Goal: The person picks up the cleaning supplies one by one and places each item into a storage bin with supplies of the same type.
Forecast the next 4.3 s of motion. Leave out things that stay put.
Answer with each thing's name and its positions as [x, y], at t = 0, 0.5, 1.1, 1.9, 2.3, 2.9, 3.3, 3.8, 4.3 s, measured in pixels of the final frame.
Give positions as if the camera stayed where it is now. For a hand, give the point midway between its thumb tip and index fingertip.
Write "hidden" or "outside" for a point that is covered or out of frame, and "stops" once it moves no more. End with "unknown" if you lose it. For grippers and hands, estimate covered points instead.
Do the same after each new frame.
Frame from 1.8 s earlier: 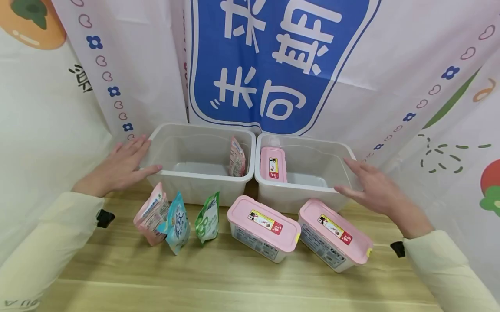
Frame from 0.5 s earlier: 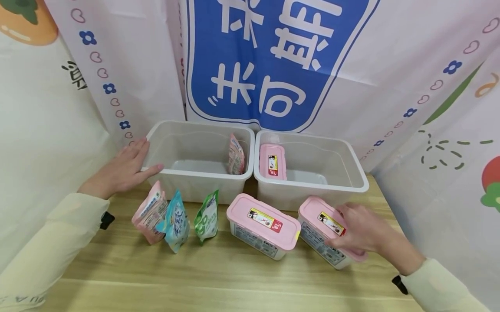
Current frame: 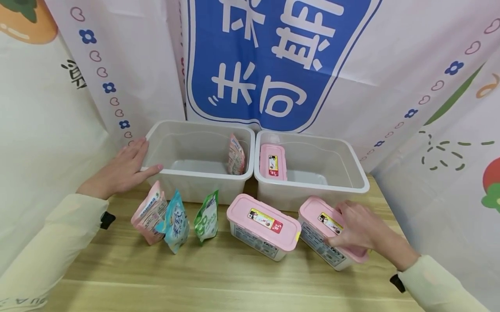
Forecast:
white box with pink lid: [332, 233] [334, 234] [341, 232] [349, 220] [355, 208] [357, 177] [346, 161] [339, 143] [331, 138]
right hand: [323, 227] [326, 228] [334, 228] [339, 212] [344, 198] [345, 166] [337, 152] [329, 132] [317, 128]

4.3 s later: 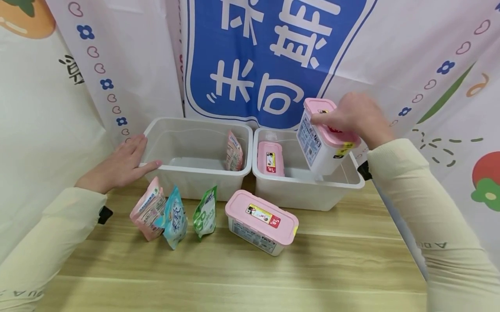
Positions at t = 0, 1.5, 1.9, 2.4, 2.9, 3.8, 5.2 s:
white box with pink lid: [327, 135] [314, 150] [308, 154] [304, 158] [300, 159] [299, 160] [296, 162]
right hand: [315, 125] [302, 139] [296, 149] [293, 155] [289, 152] [288, 161] [286, 159]

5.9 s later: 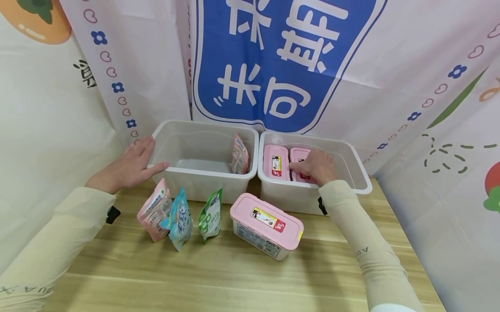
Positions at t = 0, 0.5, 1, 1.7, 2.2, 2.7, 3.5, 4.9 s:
right hand: [291, 164] [293, 165] [306, 165] [294, 186] [277, 208] [268, 225] [264, 226] [272, 226]

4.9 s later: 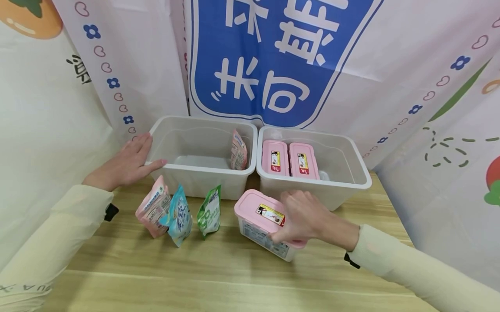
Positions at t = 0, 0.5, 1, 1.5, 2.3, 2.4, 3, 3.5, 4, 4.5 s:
white box with pink lid: [271, 224] [280, 220] [288, 214] [300, 204] [332, 168] [335, 163] [346, 147] [348, 142] [349, 142] [345, 148]
right hand: [271, 223] [280, 220] [287, 213] [301, 202] [332, 161] [335, 157] [342, 141] [342, 134] [342, 134] [340, 141]

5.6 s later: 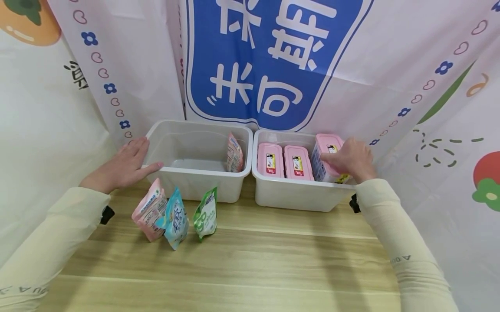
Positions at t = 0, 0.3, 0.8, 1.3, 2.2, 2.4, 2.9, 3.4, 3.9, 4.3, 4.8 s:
white box with pink lid: [331, 159] [331, 160] [329, 161] [326, 163] stops
right hand: [323, 159] [322, 161] [320, 162] [317, 162] [315, 168] [315, 169] [314, 170] [313, 171] [314, 168] [321, 168] [327, 158]

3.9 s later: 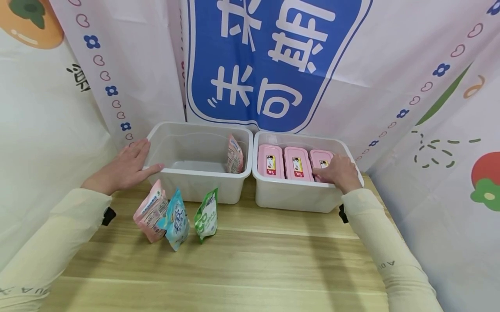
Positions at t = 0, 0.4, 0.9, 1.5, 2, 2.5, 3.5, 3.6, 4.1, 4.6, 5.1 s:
right hand: [314, 169] [321, 169] [327, 159] [331, 167] unknown

